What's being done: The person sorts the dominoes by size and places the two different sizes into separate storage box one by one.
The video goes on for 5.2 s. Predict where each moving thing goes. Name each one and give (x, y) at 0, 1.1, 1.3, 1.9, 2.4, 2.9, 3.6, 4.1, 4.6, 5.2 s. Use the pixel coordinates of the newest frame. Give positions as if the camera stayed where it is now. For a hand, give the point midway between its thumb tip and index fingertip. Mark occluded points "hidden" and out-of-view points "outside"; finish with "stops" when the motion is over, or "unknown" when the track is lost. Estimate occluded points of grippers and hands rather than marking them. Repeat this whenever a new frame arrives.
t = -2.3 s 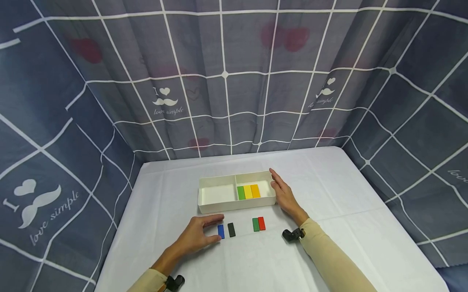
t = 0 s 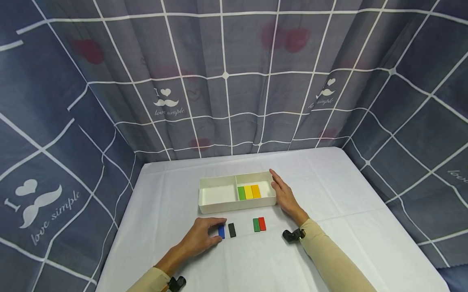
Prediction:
blue domino: (222, 232) (219, 200) (220, 195) (227, 191) (229, 191) stops
left hand: (222, 233) (218, 201) (220, 196) (227, 192) (230, 190) (232, 190) (233, 191) (233, 192) (233, 191) (232, 187)

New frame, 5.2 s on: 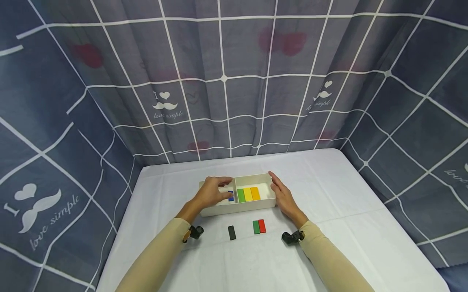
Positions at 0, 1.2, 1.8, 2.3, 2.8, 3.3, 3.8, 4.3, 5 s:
black domino: (232, 233) (232, 233) (232, 233) (232, 233) (232, 233) (232, 233) (232, 233) (232, 232) (233, 217)
left hand: (231, 189) (234, 209) (235, 222) (231, 229) (231, 233) (231, 234) (232, 235) (232, 233) (233, 219)

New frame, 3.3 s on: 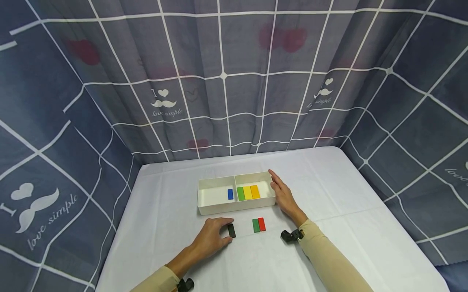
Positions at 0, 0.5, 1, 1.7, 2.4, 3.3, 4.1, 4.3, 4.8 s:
black domino: (232, 230) (231, 231) (231, 231) (233, 216) (222, 196) (223, 190) stops
left hand: (231, 232) (231, 233) (232, 232) (233, 217) (221, 197) (222, 190) stops

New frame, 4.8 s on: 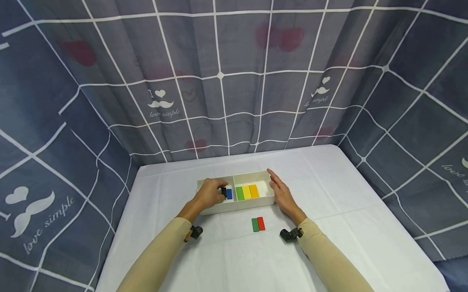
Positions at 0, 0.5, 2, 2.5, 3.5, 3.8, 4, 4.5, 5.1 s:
left hand: (224, 192) (223, 193) (234, 187) (243, 191) (257, 213) (257, 217) (257, 220) (258, 225) (257, 226)

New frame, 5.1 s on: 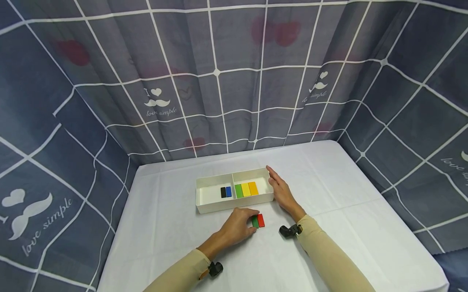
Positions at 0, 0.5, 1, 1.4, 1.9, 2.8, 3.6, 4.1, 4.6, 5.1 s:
dark green domino: (255, 221) (255, 221) (253, 218) (250, 213) (243, 201) (222, 186) (217, 187) (216, 189) (216, 191) (216, 193)
left hand: (257, 224) (256, 223) (254, 220) (252, 214) (244, 202) (222, 186) (217, 187) (216, 188) (216, 191) (217, 193)

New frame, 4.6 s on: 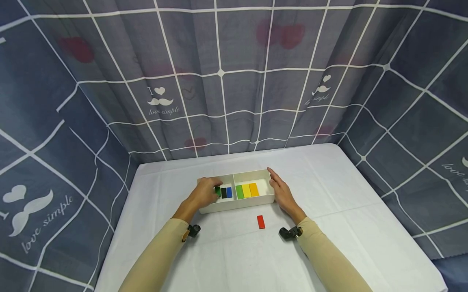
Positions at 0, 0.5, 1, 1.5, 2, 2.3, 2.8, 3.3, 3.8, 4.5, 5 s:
left hand: (217, 191) (218, 193) (218, 192) (220, 189) (226, 187) (232, 186) (242, 192) (253, 200) (260, 207) (264, 217) (263, 221)

